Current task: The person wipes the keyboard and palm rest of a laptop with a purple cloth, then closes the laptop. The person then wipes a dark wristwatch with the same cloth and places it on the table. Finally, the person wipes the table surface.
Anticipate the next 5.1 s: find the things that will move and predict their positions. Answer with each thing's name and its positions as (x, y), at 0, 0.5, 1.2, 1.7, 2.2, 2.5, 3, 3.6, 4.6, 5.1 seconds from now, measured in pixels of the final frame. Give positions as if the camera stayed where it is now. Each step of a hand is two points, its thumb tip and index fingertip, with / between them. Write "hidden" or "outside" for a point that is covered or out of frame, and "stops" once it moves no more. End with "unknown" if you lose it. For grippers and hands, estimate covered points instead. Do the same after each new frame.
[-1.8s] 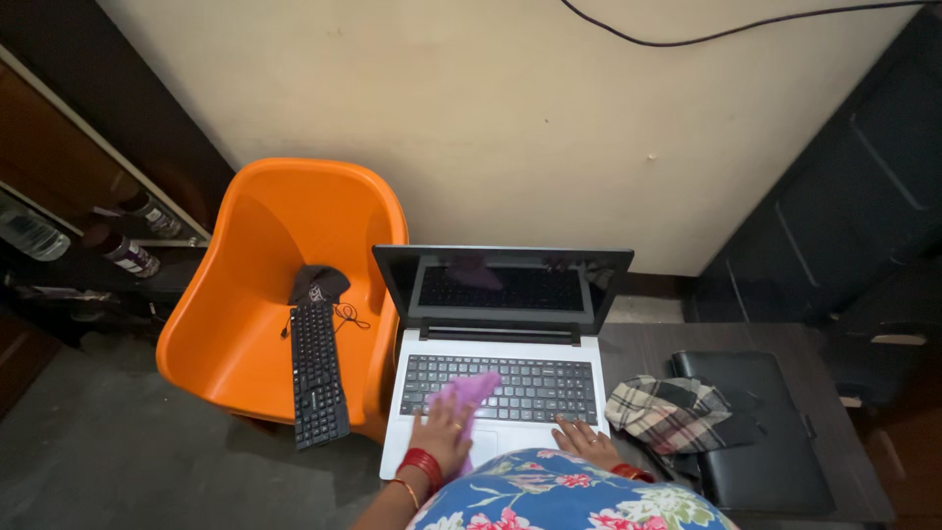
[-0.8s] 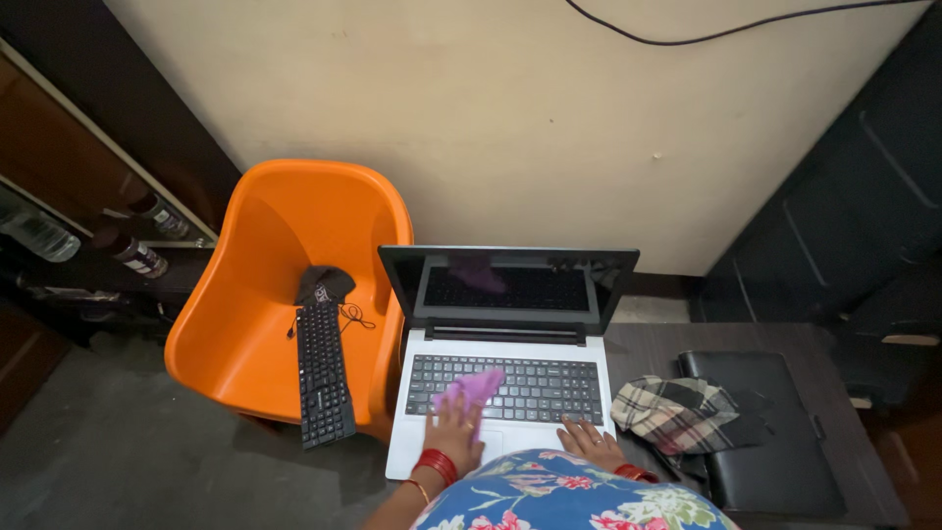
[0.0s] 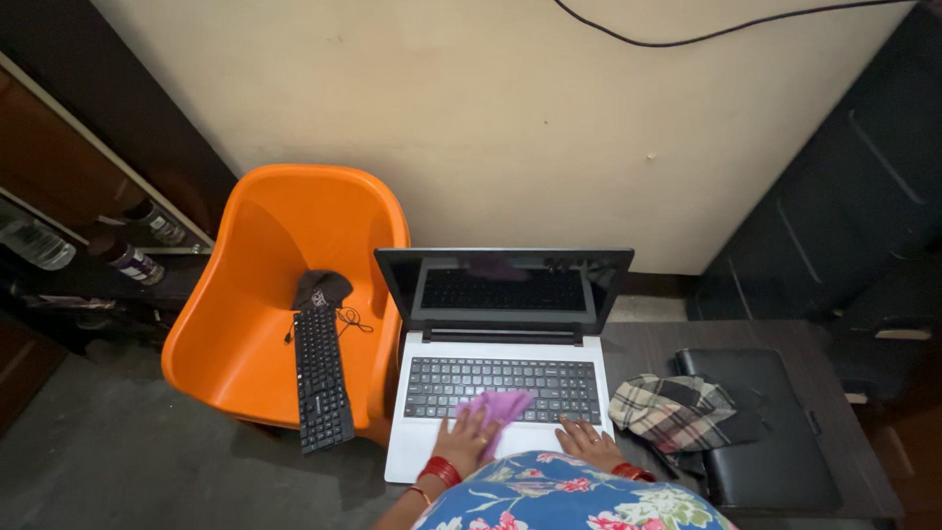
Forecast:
purple cloth: (500, 408) (509, 412) (506, 410) (445, 387) (437, 384) (502, 404) (454, 384) (421, 381) (498, 403) (429, 381)
left hand: (500, 459)/(500, 419) (508, 453)/(512, 418) (504, 463)/(509, 419) (460, 432)/(453, 389) (452, 429)/(442, 389) (500, 457)/(507, 411) (470, 437)/(462, 387) (449, 428)/(430, 385) (501, 459)/(505, 415) (459, 427)/(442, 390)

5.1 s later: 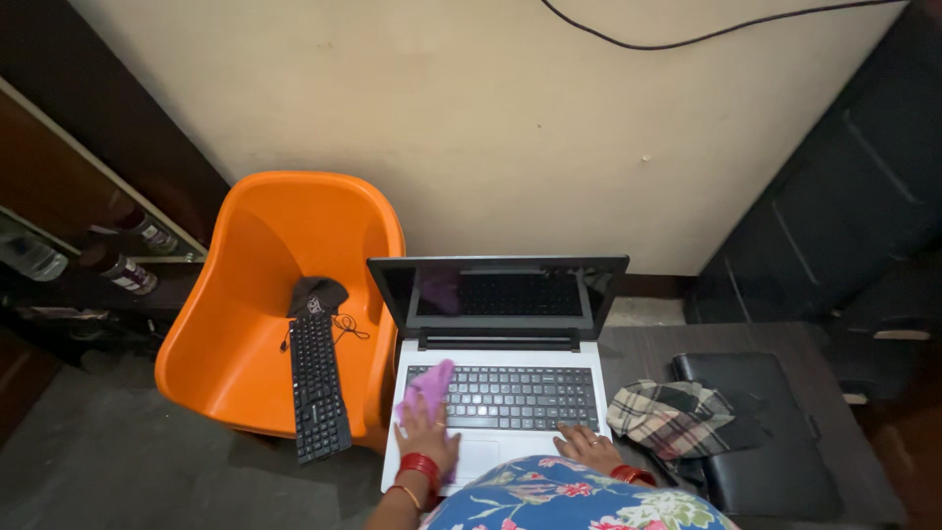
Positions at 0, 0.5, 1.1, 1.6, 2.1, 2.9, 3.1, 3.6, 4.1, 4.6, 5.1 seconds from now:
purple cloth: (428, 389) (496, 421) (430, 422) (513, 403) (496, 409) (504, 407) (554, 389) (590, 404) (592, 443) (507, 421) (436, 380)
left hand: (460, 435)/(442, 397) (496, 479)/(499, 437) (419, 464)/(439, 427) (504, 419)/(516, 399) (462, 485)/(457, 419) (465, 487)/(456, 424) (463, 493)/(454, 424) (465, 491)/(453, 422) (467, 492)/(454, 422) (512, 425)/(506, 392) (463, 442)/(463, 407)
right hand: (560, 475)/(555, 438) (558, 472)/(553, 437) (559, 478)/(552, 438) (558, 468)/(551, 439) (521, 465)/(504, 425) (519, 456)/(503, 431) (544, 418)/(551, 396) (574, 445)/(577, 428) (561, 473)/(557, 472) (517, 434)/(525, 429) (567, 442)/(549, 418)

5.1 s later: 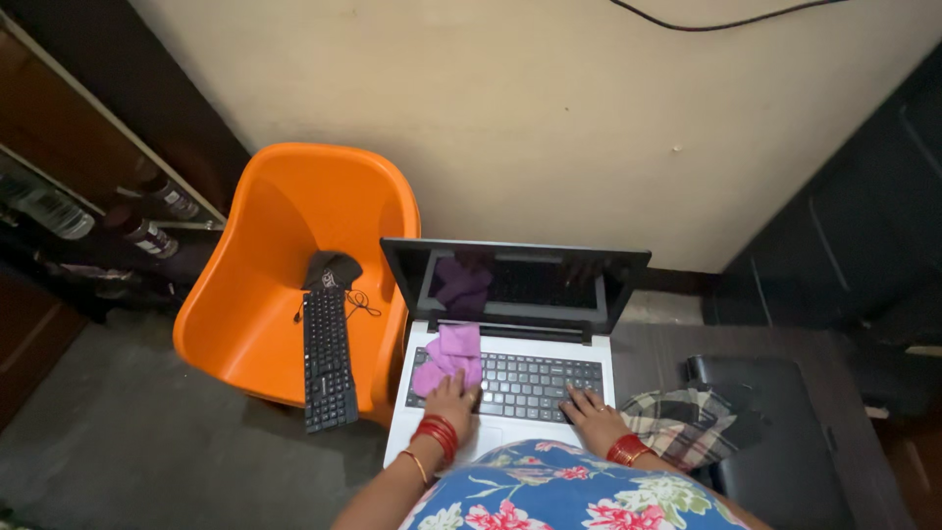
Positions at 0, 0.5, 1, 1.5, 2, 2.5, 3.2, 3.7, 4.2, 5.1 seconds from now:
purple cloth: (452, 358) (549, 362) (437, 335) (488, 372) (432, 375) (397, 359) (445, 392) (364, 420) (375, 391) (416, 436)
white Lenovo laptop: (508, 349) (508, 349) (508, 349) (508, 349) (508, 349) (508, 349) (508, 349) (503, 351) (504, 389) (510, 397)
left hand: (476, 419)/(477, 385) (517, 417)/(560, 394) (445, 383)/(457, 345) (491, 428)/(509, 402) (456, 406)/(445, 389) (411, 402)/(421, 369) (455, 427)/(457, 416) (361, 428)/(353, 408) (376, 396)/(364, 375) (435, 432)/(388, 422)
right hand: (578, 428)/(561, 403) (562, 439)/(564, 407) (569, 430)/(560, 407) (569, 423)/(558, 406) (566, 422)/(557, 403) (567, 422)/(560, 405) (565, 435)/(554, 404) (547, 282)/(565, 275) (550, 454)/(549, 446) (573, 403)/(621, 396)

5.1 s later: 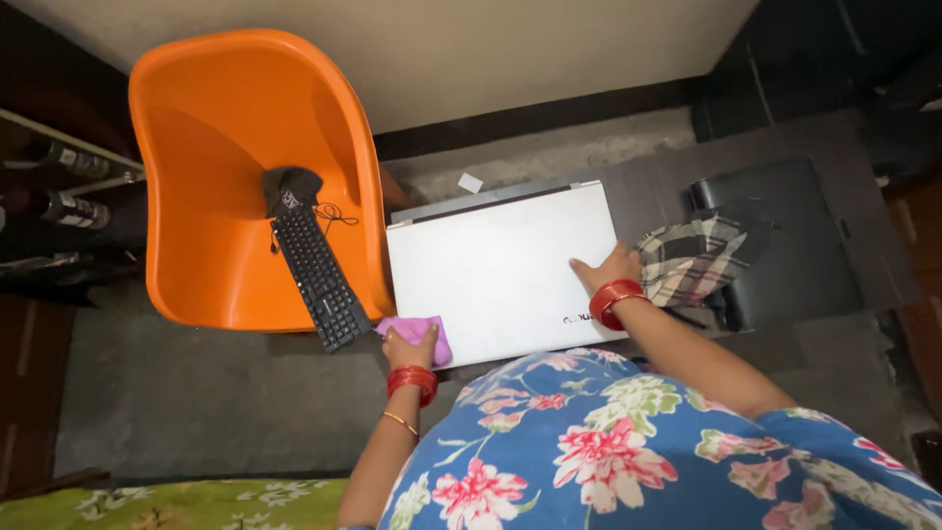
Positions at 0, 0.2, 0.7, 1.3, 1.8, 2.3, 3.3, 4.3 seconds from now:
purple cloth: (418, 333) (415, 336) (408, 288) (708, 137) (706, 110) (483, 245) (541, 212) (439, 242)
white Lenovo laptop: (505, 274) (507, 276) (534, 232) (801, 240) (795, 236) (791, 255) stops
left hand: (436, 326)/(387, 326) (430, 325)/(388, 328) (420, 276)/(399, 274) (728, 149)/(695, 108) (690, 137)/(693, 110) (495, 259)/(479, 247) (552, 265)/(550, 227) (476, 290)/(461, 256)
right hand: (572, 265)/(622, 244) (579, 246)/(604, 263) (645, 227)/(642, 214) (858, 332)/(840, 326) (819, 332)/(812, 347) (724, 302)/(779, 269) (575, 327)/(587, 254) (554, 326)/(573, 262)

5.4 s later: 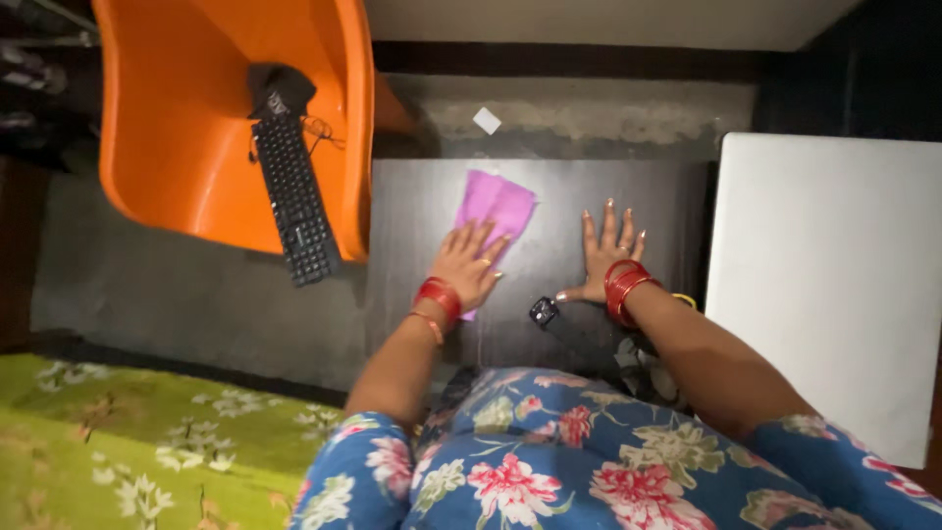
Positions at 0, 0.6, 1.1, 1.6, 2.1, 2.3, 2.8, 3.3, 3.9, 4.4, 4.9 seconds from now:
purple cloth: (493, 218) (406, 249) (448, 167) (497, 253) (409, 185) (403, 264) (421, 239) (408, 291) (496, 340) (407, 247) (467, 285)
black wristwatch: (543, 312) (543, 312) (543, 312) (543, 312) (543, 312) (543, 312) (543, 312) (562, 293) (522, 314) (530, 263) (484, 300)
left hand: (498, 274)/(504, 234) (440, 282)/(425, 246) (467, 199)/(467, 166) (502, 302)/(510, 267) (437, 221)/(428, 187) (435, 298)/(423, 264) (437, 260)/(440, 230) (371, 258)/(374, 242) (498, 327)/(496, 296) (361, 214)/(363, 207) (481, 331)/(451, 272)
right hand: (559, 301)/(589, 211) (564, 294)/(592, 207) (569, 299)/(593, 209) (565, 296)/(591, 206) (565, 295)/(592, 207) (564, 296)/(591, 208) (571, 272)/(600, 204) (570, 284)/(568, 260) (510, 307)/(499, 285) (560, 259)/(557, 241) (509, 295)/(509, 282)

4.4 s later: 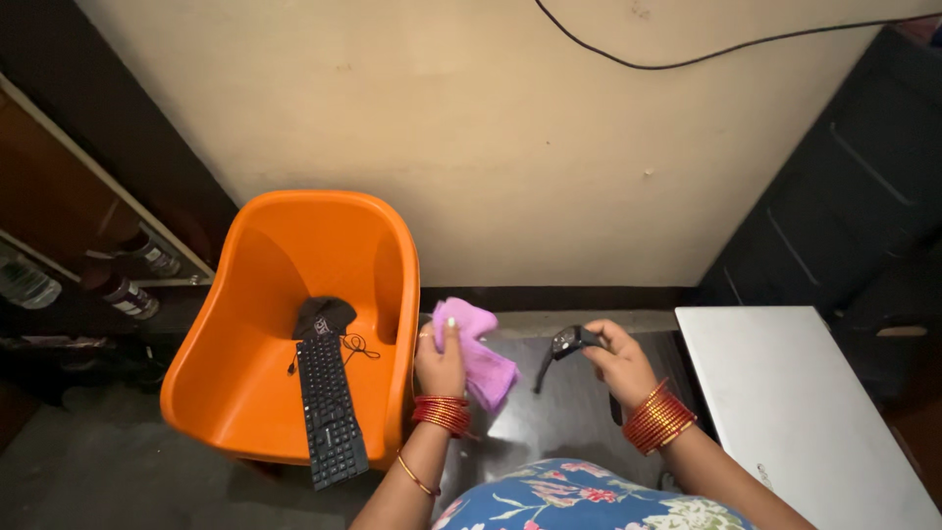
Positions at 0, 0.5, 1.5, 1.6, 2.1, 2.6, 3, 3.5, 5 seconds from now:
purple cloth: (477, 350) (533, 345) (507, 366) (494, 355) (492, 378) (535, 399) (565, 332) (494, 325) (581, 304)
black wristwatch: (568, 342) (544, 357) (510, 336) (488, 312) (489, 354) (558, 363) (576, 374) (569, 354) hidden
left hand: (452, 322)/(447, 325) (545, 377)/(521, 339) (513, 346)/(498, 322) (491, 328)/(479, 315) (493, 334)/(490, 330) (525, 336)/(518, 332) (535, 356)/(546, 324) (486, 324)/(482, 306) (594, 331)/(573, 274)
right hand: (585, 350)/(581, 337) (556, 367)/(556, 356) (524, 360)/(513, 313) (519, 359)/(519, 308) (503, 395)/(498, 372) (559, 365)/(538, 372) (557, 344)/(547, 354) (569, 382)/(534, 349) (603, 287)/(548, 281)

